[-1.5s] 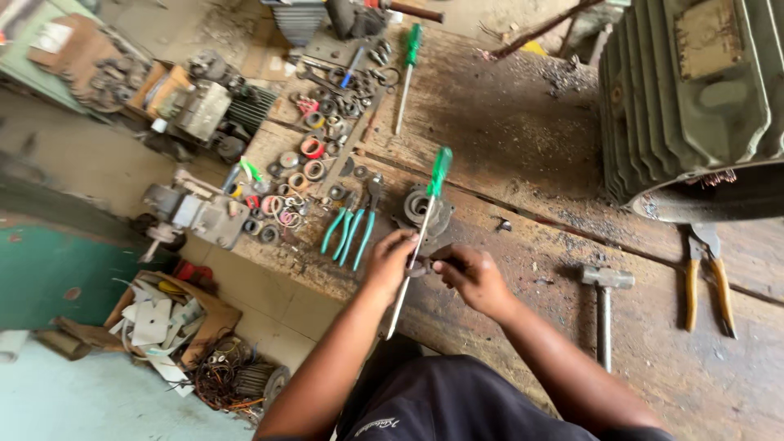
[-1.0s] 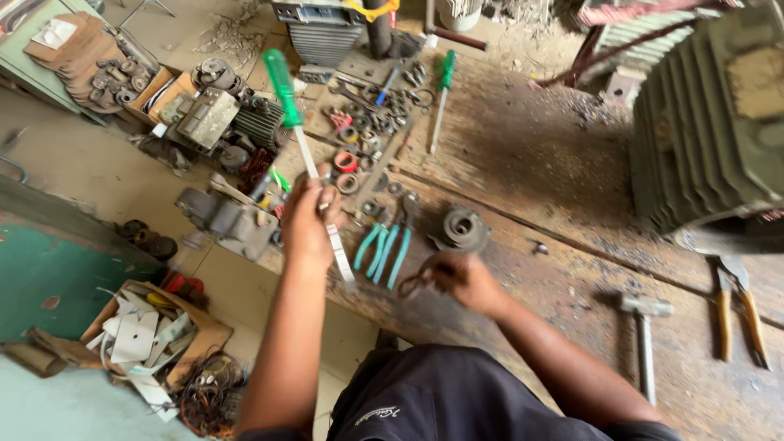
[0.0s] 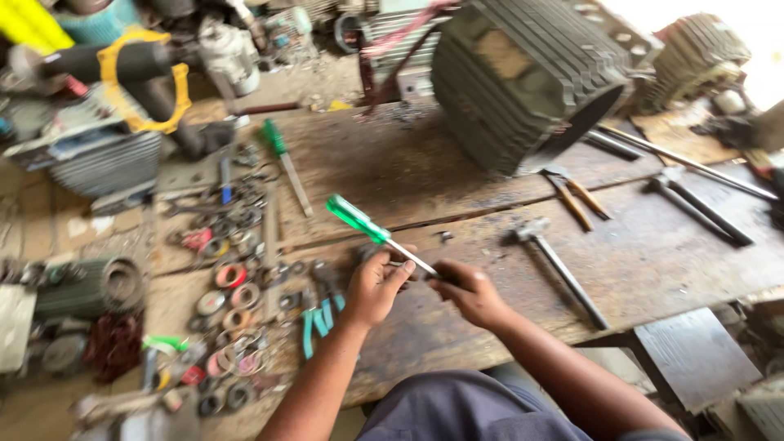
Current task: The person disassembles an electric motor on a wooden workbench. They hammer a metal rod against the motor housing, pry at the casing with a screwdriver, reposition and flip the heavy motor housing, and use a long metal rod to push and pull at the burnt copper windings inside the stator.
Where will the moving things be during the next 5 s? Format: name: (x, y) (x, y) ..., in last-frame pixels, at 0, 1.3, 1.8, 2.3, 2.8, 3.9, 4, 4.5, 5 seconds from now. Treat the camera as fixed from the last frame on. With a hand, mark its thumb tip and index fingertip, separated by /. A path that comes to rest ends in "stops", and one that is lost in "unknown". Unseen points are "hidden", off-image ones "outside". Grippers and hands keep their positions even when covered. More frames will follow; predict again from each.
long green-handled screwdriver: (399, 250) (665, 168) stops
large finned motor housing with copper windings: (529, 80) (556, 68) (570, 64) (578, 74) (585, 75) (559, 84) (558, 84) (571, 79) (589, 74)
left hand: (408, 268)/(412, 254) (471, 98)/(424, 102) (485, 110)/(461, 115) (498, 106)/(455, 105) (476, 98)/(452, 109) outside outside outside (664, 73)/(628, 69)
right hand: (431, 286)/(429, 280) (645, 68)/(640, 62) unknown

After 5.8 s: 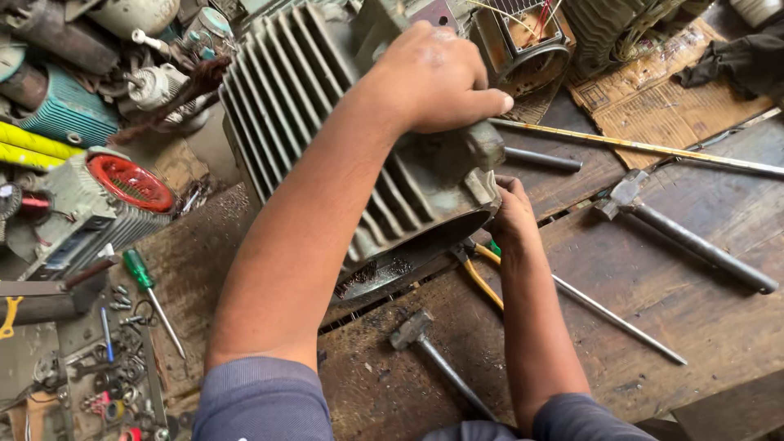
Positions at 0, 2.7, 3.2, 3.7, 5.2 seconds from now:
large finned motor housing with copper windings: (358, 147) (241, 316) (252, 298) (242, 282) (228, 252)
round flanged metal hub: (247, 420) (247, 420) (247, 420) (247, 420) (334, 433)
left hand: (500, 106)/(467, 98) (57, 329)/(86, 277) (155, 257)/(85, 256) (171, 275)/(128, 257) (166, 290)/(119, 276)

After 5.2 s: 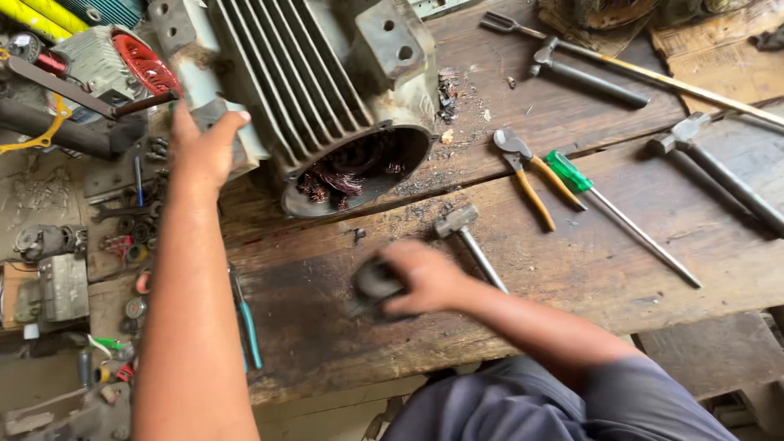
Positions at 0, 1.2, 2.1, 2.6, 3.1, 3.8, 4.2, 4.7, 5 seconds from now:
large finned motor housing with copper windings: (312, 92) (279, 106) (340, 103) (337, 115) stops
round flanged metal hub: (377, 285) (425, 96) hidden hidden hidden hidden hidden hidden hidden
long metal rod with forked end: (643, 75) (643, 75) (643, 75) (643, 75) (643, 75) (643, 75) (643, 75) (649, 74) (620, 68)
left hand: (240, 117)/(190, 97) (201, 157)/(168, 132) (220, 75)/(160, 71) (396, 328)/(363, 299) (473, 381)/(442, 348) (430, 350)/(427, 342) (340, 369)/(336, 373) (428, 360)/(417, 359) (465, 388)/(454, 385)
right hand: (389, 307)/(377, 256) (429, 131)/(432, 74) (531, 263)/(536, 239) outside outside (555, 276)/(577, 247) (591, 244)/(619, 222) (746, 140)/outside (750, 142)/outside

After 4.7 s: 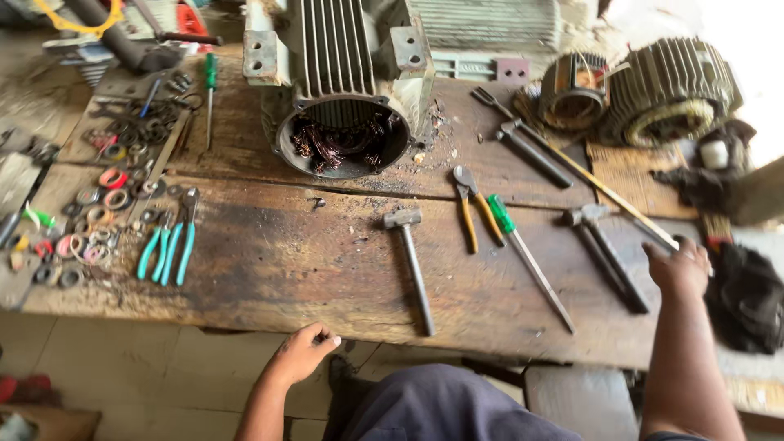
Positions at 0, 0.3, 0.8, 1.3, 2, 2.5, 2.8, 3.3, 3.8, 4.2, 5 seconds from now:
long metal rod with forked end: (584, 175) (568, 169) (558, 162) (497, 287) (374, 222) (366, 185) (361, 166) (356, 141) (352, 142) (350, 162) (350, 190)
left hand: (338, 339)/(328, 339) (361, 379)/(353, 378) (344, 385)/(334, 382) (395, 339)/(395, 321) (388, 236)/(379, 242) (384, 210)/(377, 198) (384, 212)/(354, 180) (373, 210)/(381, 187) (376, 216)/(366, 216) (385, 259)/(371, 264) (393, 257)/(376, 268)
right hand: (635, 237)/(678, 227) (643, 247)/(676, 231) (642, 242)/(650, 244) outside (377, 384)/(392, 364) (367, 316)/(380, 300) (364, 301)/(378, 289) (361, 266)/(371, 256) (330, 278)/(349, 263) (311, 305)/(330, 265) (409, 283)/(415, 273)

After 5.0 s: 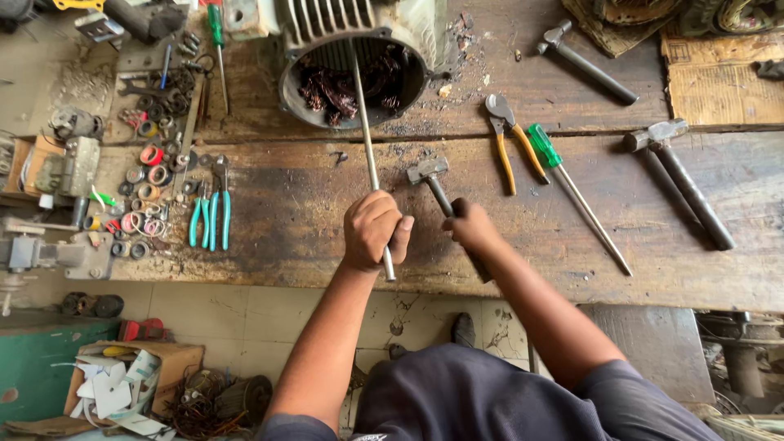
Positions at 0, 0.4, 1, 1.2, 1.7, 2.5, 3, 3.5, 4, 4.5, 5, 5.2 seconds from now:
long metal rod with forked end: (368, 141) (343, 137) (351, 131) (361, 136) (376, 131) (388, 132) (397, 130) (396, 123) (391, 128) (388, 128) (396, 121) (393, 122)
small sledgehammer with steel handle: (448, 211) (483, 259) (456, 221) (473, 236) (472, 259) (420, 310) (413, 308) (421, 319) (408, 308) (420, 334) (401, 321) (411, 310)
left hand: (410, 215)/(396, 226) (383, 196)/(377, 210) (417, 187)/(404, 198) (428, 224)/(418, 215) (411, 232)/(400, 212) (449, 220)/(435, 212) (461, 204)/(441, 201) (448, 186)/(437, 181) (444, 185)/(426, 184) (440, 190)/(425, 183) (447, 177)/(433, 170) (445, 177)/(430, 174)
right hand: (444, 230)/(450, 219) (465, 273)/(462, 286) (413, 229)/(418, 230) (429, 235)/(428, 235) (431, 259)/(441, 256) (414, 327)/(395, 308) (412, 330)/(390, 311) (423, 337)/(405, 320) (398, 320)/(382, 300) (410, 349)/(388, 326) (392, 326)/(379, 307) (398, 324)/(384, 303)

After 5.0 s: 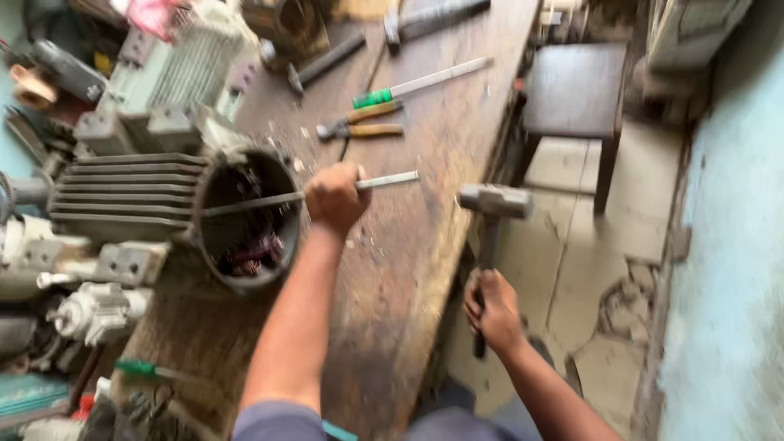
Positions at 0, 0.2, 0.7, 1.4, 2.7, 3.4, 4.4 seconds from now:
long metal rod with forked end: (296, 196) (296, 200) (299, 202) (296, 206) (290, 205) stops
small sledgehammer with steel handle: (486, 258) (477, 244) (529, 228) (465, 249) (513, 244) (453, 253) (445, 256)
left hand: (362, 169)/(352, 183) (361, 173)/(355, 187) (364, 176)/(356, 189) (358, 181)/(353, 196) (354, 183)/(343, 199) (345, 186)/(338, 199) (352, 180)/(344, 196)
right hand: (489, 269)/(469, 284) (489, 260)/(466, 278) (543, 244)/(511, 253) (477, 263)/(458, 284) (542, 293)/(507, 288) (499, 270)/(485, 275) (479, 279)/(473, 274)

